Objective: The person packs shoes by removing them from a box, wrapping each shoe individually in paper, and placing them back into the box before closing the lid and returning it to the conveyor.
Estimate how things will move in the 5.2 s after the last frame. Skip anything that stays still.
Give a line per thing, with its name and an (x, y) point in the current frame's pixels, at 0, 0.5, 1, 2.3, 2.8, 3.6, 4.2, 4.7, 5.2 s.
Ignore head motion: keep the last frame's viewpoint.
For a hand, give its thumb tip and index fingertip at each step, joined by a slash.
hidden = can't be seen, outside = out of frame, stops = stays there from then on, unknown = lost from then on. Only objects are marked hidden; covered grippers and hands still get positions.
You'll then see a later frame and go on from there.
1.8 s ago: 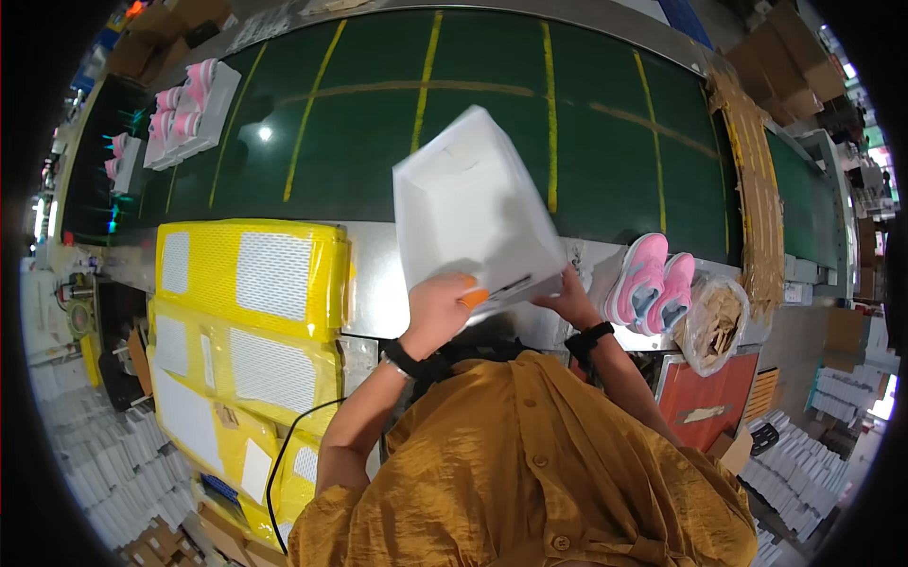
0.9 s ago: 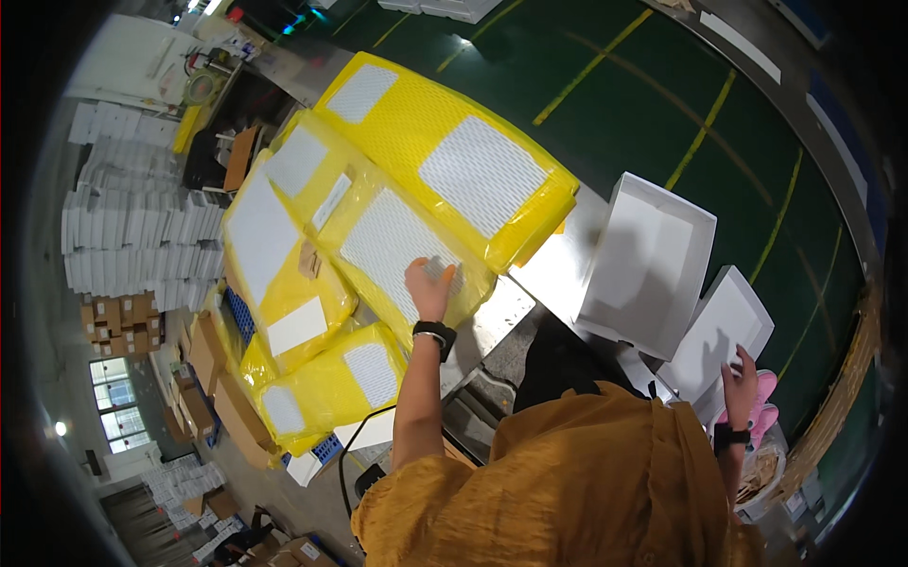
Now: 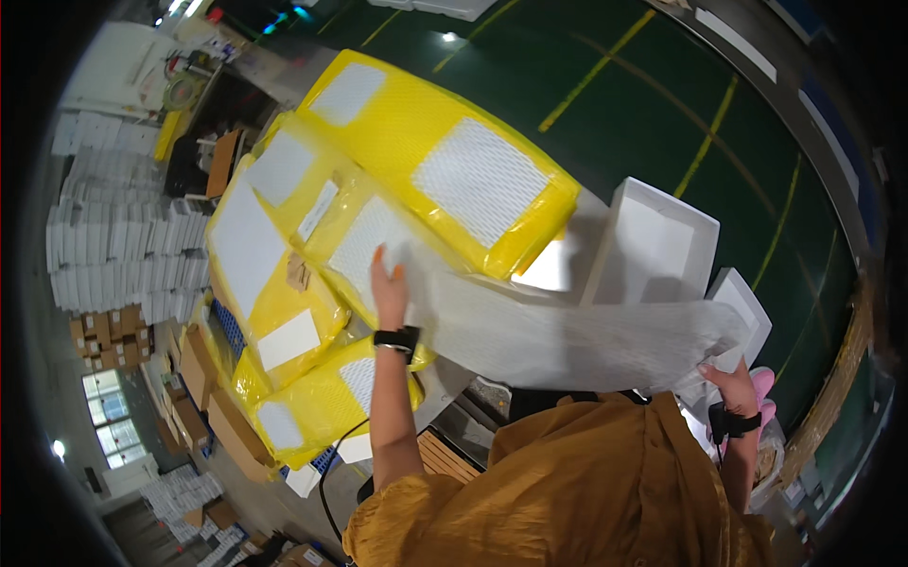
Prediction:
white GEOX box lid: (741, 315) (741, 315) (741, 315) (741, 315) (741, 315) (741, 315) (741, 315) (741, 315) (725, 356)
white wrapping paper sheet: (553, 333) (646, 307) (641, 274) (585, 242) (666, 271) (731, 305) (676, 296) (672, 283) (663, 282)
pink sneaker: (765, 412) (765, 412) (749, 421) (614, 275) (609, 251) (609, 251) hidden hidden hidden
pink sneaker: (759, 383) (759, 383) (759, 383) (759, 383) (759, 383) (769, 360) (678, 276) (686, 283) (686, 283)
left hand: (398, 266)/(381, 248) (427, 239)/(424, 243) (462, 203)/(448, 206) (475, 225)/(494, 217) (632, 320)/(646, 283) (711, 359)/(739, 348) (665, 258)/(653, 255) (670, 271)/(678, 243) (635, 310)/(651, 262)
right hand: (702, 371)/(709, 340) (750, 381)/(758, 354) (753, 409)/(774, 409) (626, 294)/(637, 268) (694, 345)/(711, 329) (737, 421)/(747, 417) (672, 356)/(648, 362) (628, 344)/(633, 334) (678, 347)/(684, 336)

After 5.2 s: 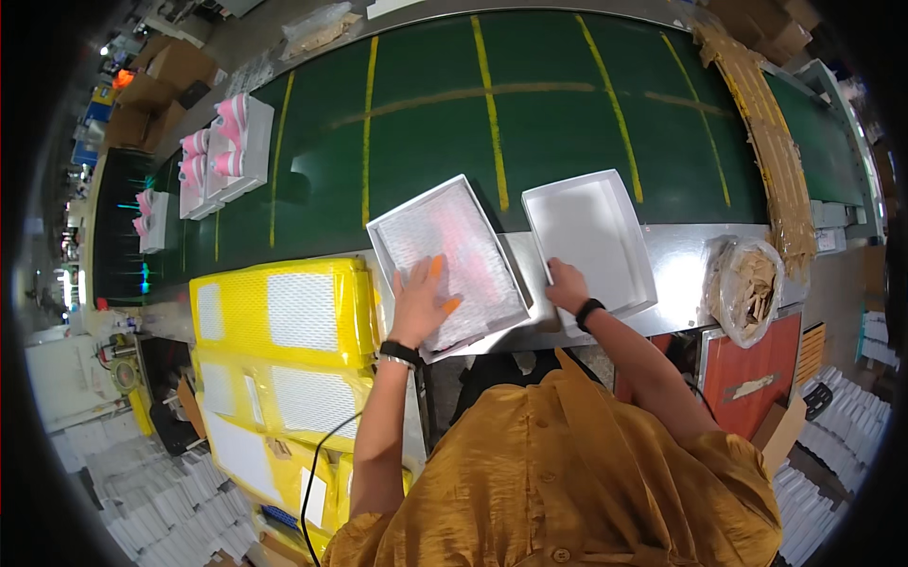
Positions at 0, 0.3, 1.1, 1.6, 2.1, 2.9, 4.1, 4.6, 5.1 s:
white shoe box: (448, 266) (448, 266) (428, 263) (591, 255) (790, 125) hidden hidden hidden hidden
white GEOX box lid: (589, 248) (581, 252) (426, 255) (605, 236) (795, 118) hidden hidden hidden hidden
white wrapping paper sheet: (451, 266) (429, 272) hidden hidden hidden hidden hidden hidden hidden
white shoe box: (244, 149) (244, 149) (244, 149) (244, 149) (244, 149) (244, 149) (479, 248) (490, 250) (488, 234)
pink sneaker: (233, 118) (233, 118) (233, 118) (233, 118) (233, 118) (233, 118) (486, 221) (547, 230) (694, 264)
pink sneaker: (227, 163) (227, 163) (227, 163) (227, 163) (227, 163) (227, 163) (227, 163) (542, 266) (654, 245)
left hand: (457, 303)/(436, 259) (521, 294)/(483, 253) (401, 295)/(409, 297) (459, 287)/(477, 290) (451, 318)/(459, 316) (272, 192)/(244, 186) (509, 329)/(515, 317) (514, 318)/(517, 308) (525, 311)/(525, 288)
right hand: (549, 280)/(548, 265) (658, 280)/(641, 247) (479, 258)/(482, 236) (641, 288)/(621, 284) (715, 150)/(716, 150) (532, 224)/(539, 221) (527, 215)/(524, 219) (611, 255)/(595, 250) (660, 300)/(669, 281)

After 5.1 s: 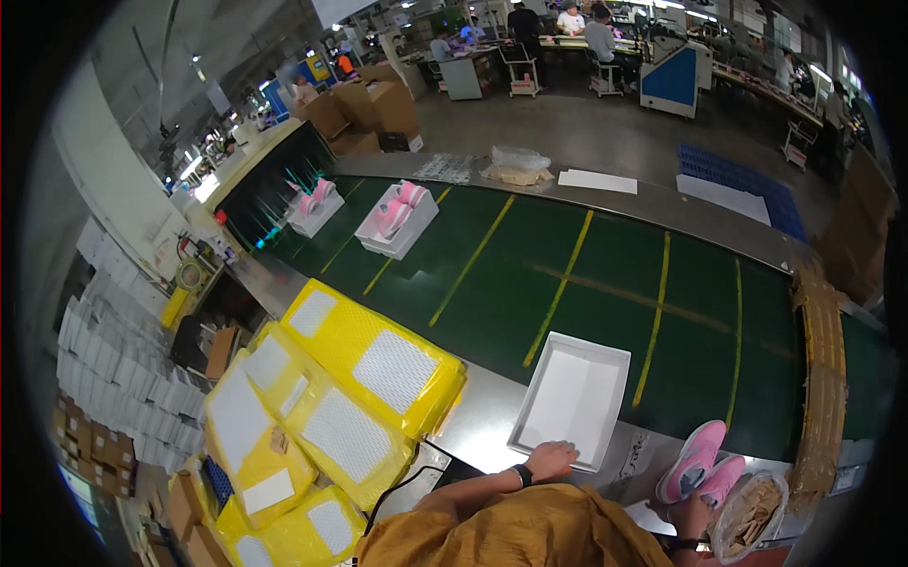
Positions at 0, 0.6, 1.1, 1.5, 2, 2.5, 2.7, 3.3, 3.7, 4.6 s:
white shoe box: (572, 401) (587, 404) (524, 410) (539, 403) stops
white wrapping paper sheet: hidden hidden hidden (343, 427) (367, 430) (481, 475) (510, 461) (545, 435) (542, 434) (504, 408)
pink sneaker: (717, 483) (715, 474) (715, 474) (715, 474) (715, 474) (715, 474) (715, 474) (719, 489) (721, 495) (524, 419)
left hand: (566, 470)/(576, 453) (581, 466)/(588, 462) (540, 477)/(540, 466) (384, 431)/(374, 432) (436, 461)/(439, 456) (363, 463)/(344, 458) (370, 442)/(362, 445) (405, 355)/(395, 352) (404, 358)/(394, 357) (404, 382)/(424, 387)
right hand: (675, 509)/(691, 496) (611, 480)/(639, 444) (646, 512)/(658, 473) (597, 458)/(601, 427) (487, 459)/(482, 432) (613, 458)/(621, 433) (639, 455)/(646, 433) (716, 474)/(729, 467) (724, 498)/(744, 488) (534, 436)/(544, 416)

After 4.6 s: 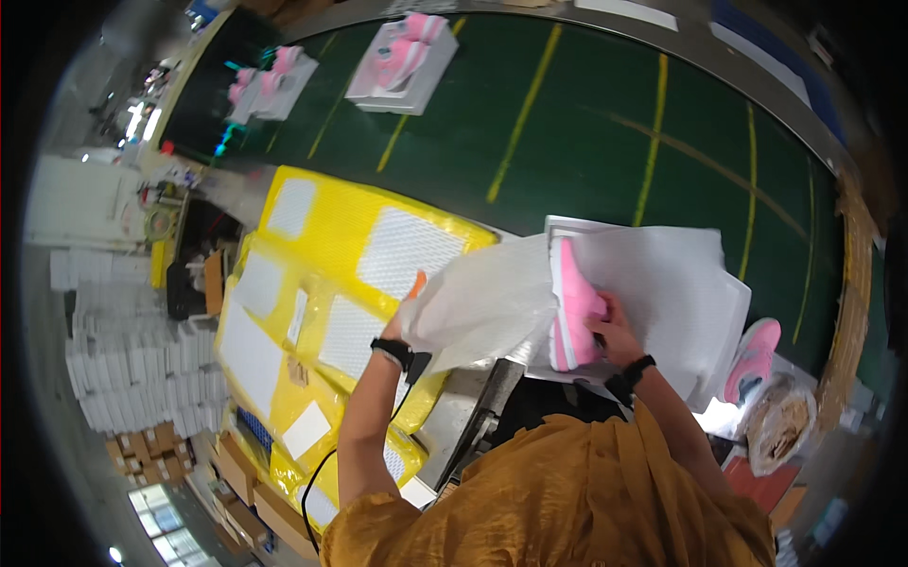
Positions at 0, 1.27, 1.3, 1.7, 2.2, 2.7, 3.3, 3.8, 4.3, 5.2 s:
white shoe box: (596, 298) (596, 298) (596, 298) (596, 298) (596, 298) (596, 298) (596, 298) (596, 298) (586, 301) (881, 330)
white GEOX box lid: (714, 340) (714, 340) (714, 340) (714, 340) (714, 340) (714, 340) (709, 327) (624, 311) (603, 295) (887, 327)
white wrapping paper sheet: (553, 298) (635, 289) (636, 290) (728, 314) (660, 307) (599, 304) (612, 312) hidden hidden hidden
pink sneaker: (575, 305) (560, 284) (560, 284) hidden hidden hidden hidden hidden hidden hidden
pink sneaker: (752, 361) (757, 366) (762, 369) (706, 349) (622, 296) (636, 306) (636, 306) hidden hidden hidden
left hand: (418, 282)/(444, 277) (591, 348)/(601, 296) (592, 348)/(601, 297) (653, 367)/(680, 363) (613, 285)/(597, 285) (565, 253)/(560, 240) (611, 345)/(621, 282) (587, 329)/(575, 302) (520, 300)/(536, 302) (564, 304)/(563, 296)
right hand: (586, 324)/(592, 295) (733, 396)/(740, 393) (740, 398)/(743, 396) (685, 418)/(699, 395) (656, 355)/(656, 347) (596, 374)/(596, 364) (688, 367)/(691, 346) (659, 330)/(645, 316) (613, 308)/(622, 293) (825, 288)/(817, 274)

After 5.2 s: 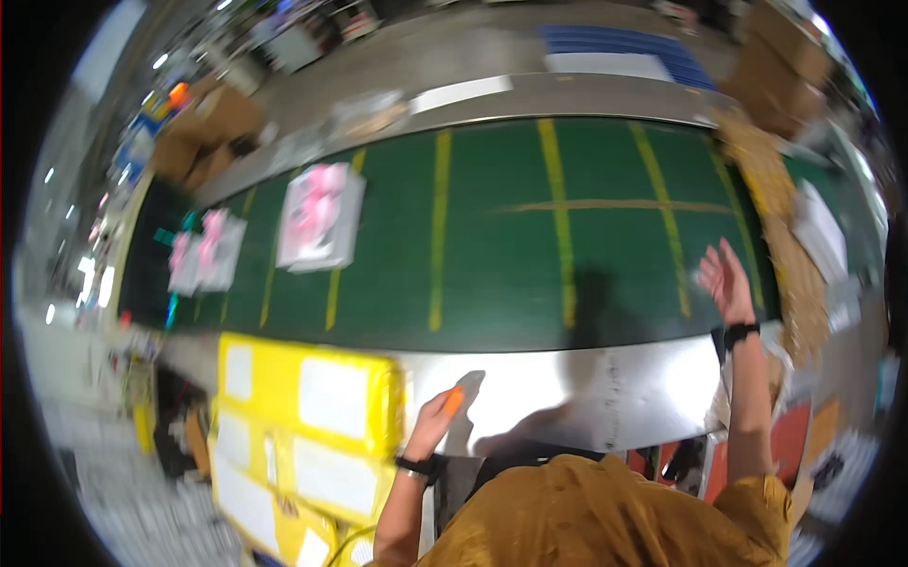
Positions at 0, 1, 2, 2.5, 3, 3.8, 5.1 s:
white shoe box: (321, 221) (376, 267) (517, 370) (533, 368) (553, 360) (462, 379) (462, 379)
white GEOX box lid: hidden hidden hidden hidden (600, 371) (614, 385) (614, 385)
white wrapping paper sheet: hidden hidden hidden hidden hidden (325, 480) (481, 420)
pink sneaker: (325, 180) (376, 215) (647, 365) (723, 388) (715, 384) stops
pink sneaker: (312, 215) (381, 260) (613, 377) (690, 381) stops
left hand: (459, 399)/(462, 392) (457, 305)/(456, 303) (555, 424)/(556, 416) (557, 428)/(555, 421) (538, 419)/(531, 416) (355, 471)/(342, 473) (346, 455)/(338, 456)
right hand: (729, 250)/(718, 242) (541, 279)/(541, 269) (667, 395)/(652, 369) (672, 423)/(678, 411) (603, 427)/(616, 372) (546, 420)/(537, 393) (605, 399)/(598, 370)

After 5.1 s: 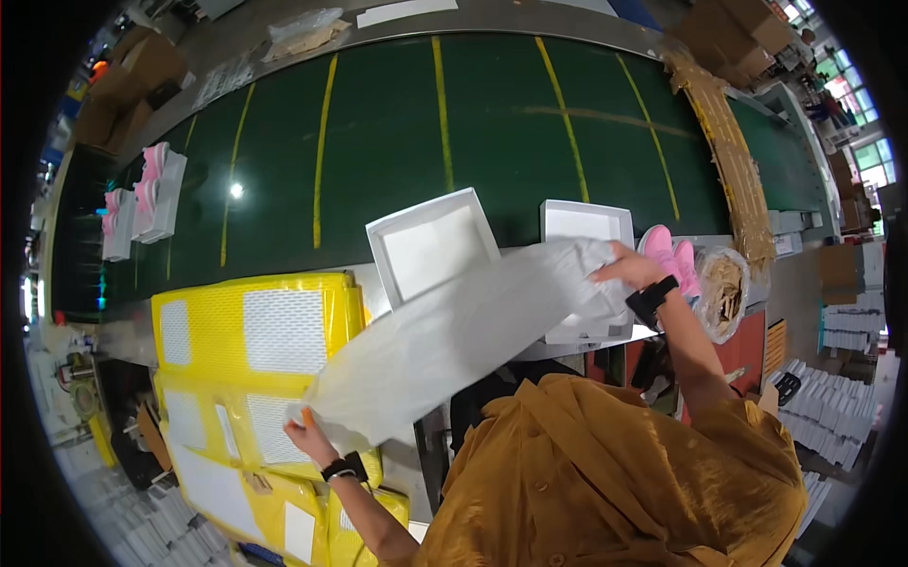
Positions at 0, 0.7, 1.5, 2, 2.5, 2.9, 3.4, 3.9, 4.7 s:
white wrapping paper sheet: (454, 333) (462, 276) (419, 296) (434, 292) (482, 272) (487, 262) (523, 240) (495, 264) (428, 299)
pink sneaker: (685, 269) (681, 274) (453, 285) (411, 315) (404, 293) (404, 293) (404, 293) (404, 293) hidden
pink sneaker: (657, 255) (657, 255) (657, 255) (657, 255) (657, 255) (657, 274) (516, 331) (456, 279) (455, 288)
left hand: (306, 411)/(297, 414) (281, 321)/(243, 322) (271, 329)/(231, 315) (357, 370)/(345, 349) (461, 314)/(442, 276) (452, 324)/(434, 290) (483, 361)/(485, 330) (452, 271)/(432, 276) (445, 327)/(423, 276)
right hand: (585, 290)/(570, 264) (669, 288)/(685, 274) (485, 308)/(486, 270) (437, 335)/(432, 308) (609, 289)/(617, 272) (654, 311)/(662, 301) (557, 337)/(546, 312) (533, 294)/(517, 303) (533, 301)/(538, 279)

